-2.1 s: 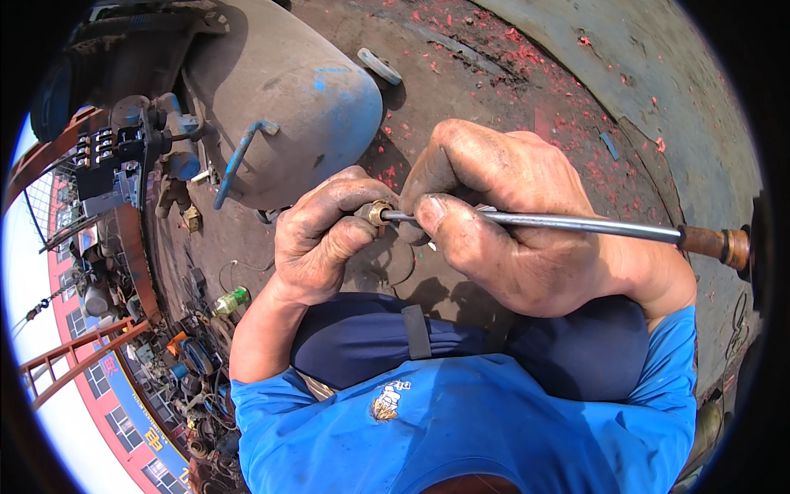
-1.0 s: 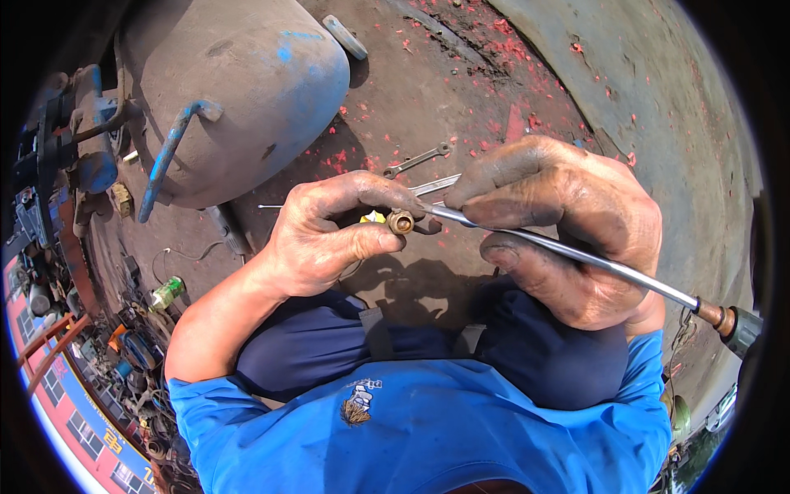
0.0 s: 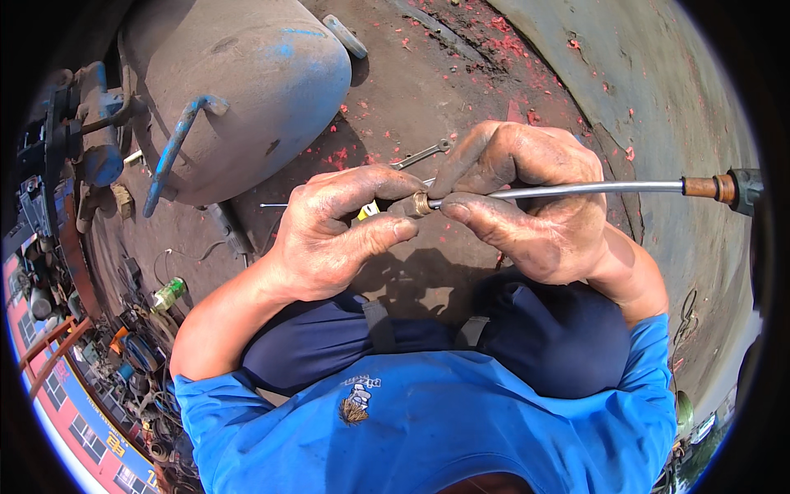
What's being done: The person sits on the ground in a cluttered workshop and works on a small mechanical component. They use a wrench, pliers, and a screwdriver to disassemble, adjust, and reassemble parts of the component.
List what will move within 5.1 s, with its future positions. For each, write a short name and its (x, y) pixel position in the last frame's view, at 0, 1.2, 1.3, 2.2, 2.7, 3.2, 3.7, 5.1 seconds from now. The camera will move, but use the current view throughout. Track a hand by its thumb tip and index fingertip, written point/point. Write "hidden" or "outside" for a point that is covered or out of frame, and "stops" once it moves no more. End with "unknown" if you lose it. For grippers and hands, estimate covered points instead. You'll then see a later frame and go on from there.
small brass valve fitting: (412, 205) (391, 188) (397, 188) (333, 206) (461, 298) (506, 331) (526, 345) hidden
long screwdriver with dark green and orange handle: (648, 186) (371, 63) (340, 88) (495, 88) (495, 88) (495, 88) hidden hidden
left hand: (417, 235)/(418, 196) (404, 203)/(395, 173) (407, 202)/(403, 170) (351, 212)/(346, 199) (322, 269)/(332, 263) (329, 366)/(348, 372) (533, 345)/(532, 338) (393, 417)/(404, 420)
right hand: (457, 213)/(480, 198) (426, 195)/(426, 175) (426, 191)/(441, 176) (493, 162)/(489, 141) (420, 189)/(405, 181) (247, 240)/(230, 245) (243, 167)/(231, 168) (256, 216)/(249, 216)

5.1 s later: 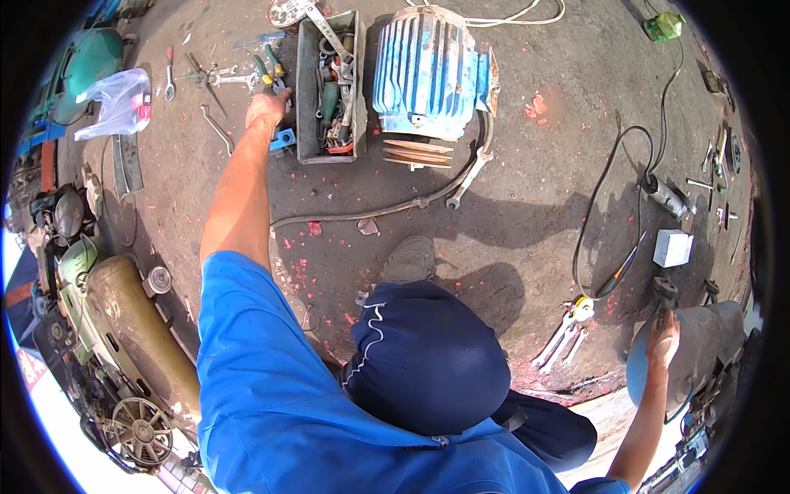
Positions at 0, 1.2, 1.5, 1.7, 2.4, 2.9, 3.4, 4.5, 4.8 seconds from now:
small brass valve fitting: hidden (520, 291) (521, 306) (519, 318) (507, 325) (499, 340) (504, 334) (573, 305) (575, 304)
pliers with yellow and green handles: (270, 70) (561, 338) (564, 349) (564, 348) (555, 350) (546, 361) (551, 359) (585, 341) (587, 343)
left hand: (286, 91)/(266, 102) (523, 321)/(531, 298) (513, 312)/(546, 293) (508, 321)/(547, 304) (503, 339)/(510, 324) (490, 348)/(498, 335) (495, 348)/(510, 330) (569, 313)/(574, 305) (572, 314)/(573, 304)
right hand: (661, 319)/(665, 312) (542, 367)/(560, 327) (557, 368)/(564, 360) (560, 363)/(564, 355) (553, 364)/(557, 357) (543, 373)/(546, 365) (549, 370)/(554, 364) (539, 370)/(543, 336) (543, 368)/(545, 333)

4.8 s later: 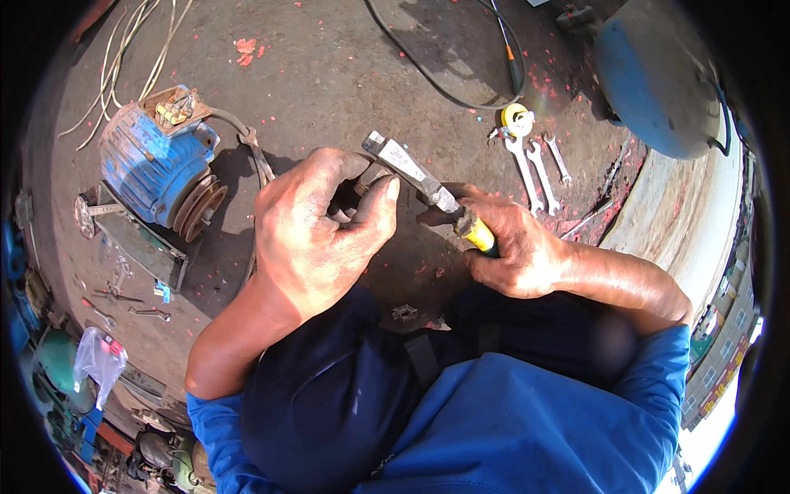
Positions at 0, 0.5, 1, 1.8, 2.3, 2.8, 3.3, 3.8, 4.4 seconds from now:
small brass valve fitting: (372, 177) (373, 178) (372, 173) (362, 179) outside hidden (497, 65) (511, 62) (535, 99)
pliers with yellow and green handles: (444, 200) (446, 204) (444, 205) (438, 218) (546, 75) (645, 105) (461, 94) (484, 94) (507, 127)
small open-end wrench: (557, 157) (557, 157) (557, 157) (557, 157) (557, 157) (557, 157) (557, 157) (552, 155) (570, 148)
left hand: (389, 189)/(365, 182) (390, 188)/(363, 179) (395, 194)/(364, 185) (384, 183)/(349, 170) (467, 271)/(457, 179) (603, 203)/(553, 151) (458, 153)/(447, 124) (487, 143)/(474, 119) (507, 172)/(498, 143)
right hand: (481, 256)/(428, 223) (481, 259)/(430, 225) (478, 259)/(442, 225) (471, 279)/(434, 256) (557, 197)/(501, 172) (667, 296)/(637, 239) (534, 181)/(542, 172) (549, 175)/(551, 169) (558, 168)/(545, 150)

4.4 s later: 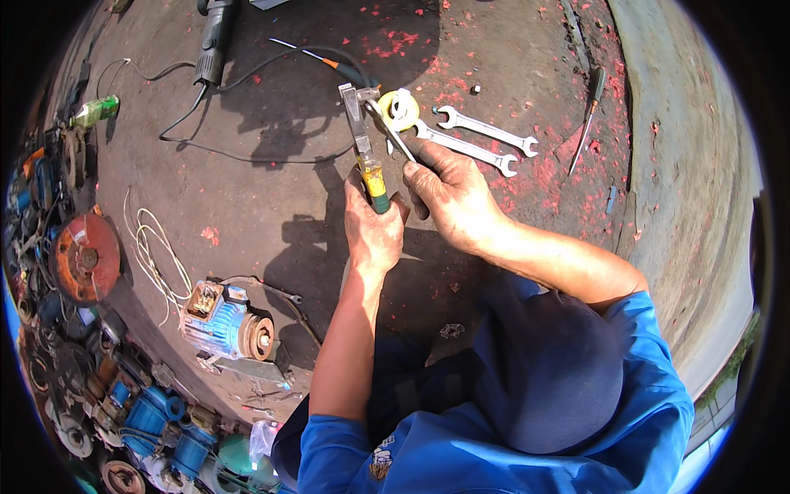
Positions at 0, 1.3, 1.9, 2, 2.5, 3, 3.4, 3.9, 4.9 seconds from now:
small brass valve fitting: (367, 95) (454, 144) (400, 142) (409, 140) (432, 151) (436, 154) (427, 189) (411, 222) (422, 223)
pliers with yellow and green handles: (365, 154) (437, 203) (384, 195) (393, 195) (412, 204) (415, 206) (409, 207) stops
small open-end wrench: (397, 138) (474, 123) (448, 172) (441, 184) (432, 181) stops
left hand: (400, 195)/(377, 172) (438, 256)/(432, 216) (390, 243)/(378, 209) (397, 245)/(387, 205) (407, 247)/(398, 196) (404, 249)/(398, 202) (417, 224)/(392, 183) (391, 210)/(408, 236) (394, 228)/(395, 231)
right hand: (410, 170)/(395, 156) (453, 126)/(446, 103) (456, 200)/(460, 198) (443, 204)/(452, 211) (446, 156)/(439, 159) (454, 164)/(458, 148) (440, 196)/(433, 180) (424, 233)/(427, 217) (431, 234)/(425, 210)

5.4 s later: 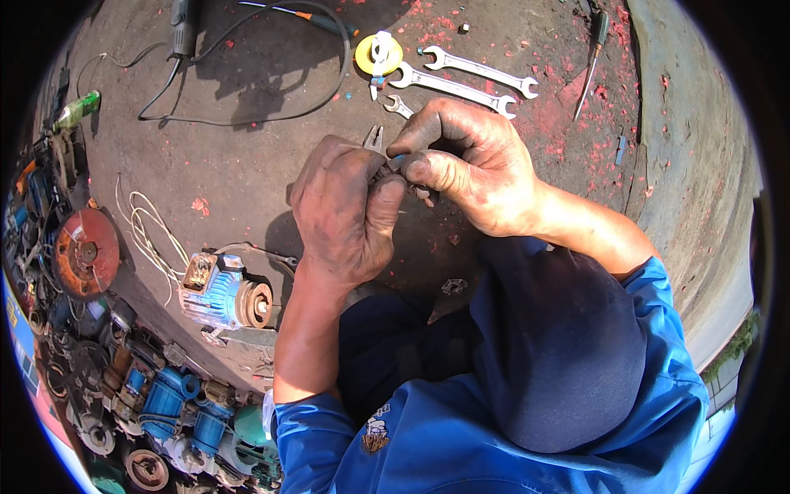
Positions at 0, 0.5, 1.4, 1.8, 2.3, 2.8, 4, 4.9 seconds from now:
small brass valve fitting: (395, 164) (395, 155) (395, 148) (397, 151) (398, 163) (387, 167) (392, 164) (405, 174)
left hand: (408, 180)/(384, 159) (345, 151)/(379, 158) (356, 160)/(368, 158) (369, 166)/(366, 157) (388, 182)/(376, 155) (379, 190)/(362, 154) (378, 192)/(363, 164) (382, 194)/(364, 181)
right hand: (404, 170)/(399, 154) (400, 177)/(396, 143) (405, 155)/(398, 140) (406, 162)/(397, 141) (405, 149)/(407, 163) (404, 163)/(416, 156) (409, 163)/(429, 169) (409, 199)/(414, 160)

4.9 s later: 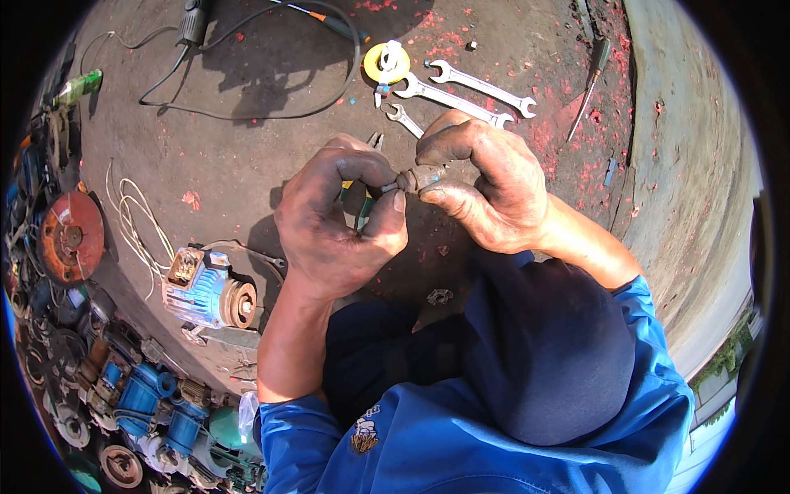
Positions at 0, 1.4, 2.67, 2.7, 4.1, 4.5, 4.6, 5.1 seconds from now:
small brass valve fitting: (417, 179) (358, 138) (304, 133) (305, 132) (321, 136) (331, 113) (385, 78) (450, 100)
pliers with yellow and green handles: (360, 186) (360, 186) (391, 178) (391, 175) (394, 156) (411, 146) (446, 115) (488, 132)
left hand: (391, 197)/(377, 183) (362, 158)/(347, 126) (318, 146)/(296, 119) (318, 142)/(296, 116) (337, 132)/(312, 129) (344, 107)/(352, 122) (383, 102)/(382, 119) (421, 139)/(405, 145)
right hand: (419, 204)/(428, 166) (412, 168)/(420, 157) (409, 201)/(407, 190) (411, 200)/(407, 187) (432, 207)/(412, 186) (436, 196)/(422, 173) (460, 169)/(450, 147) (494, 178)/(484, 161)

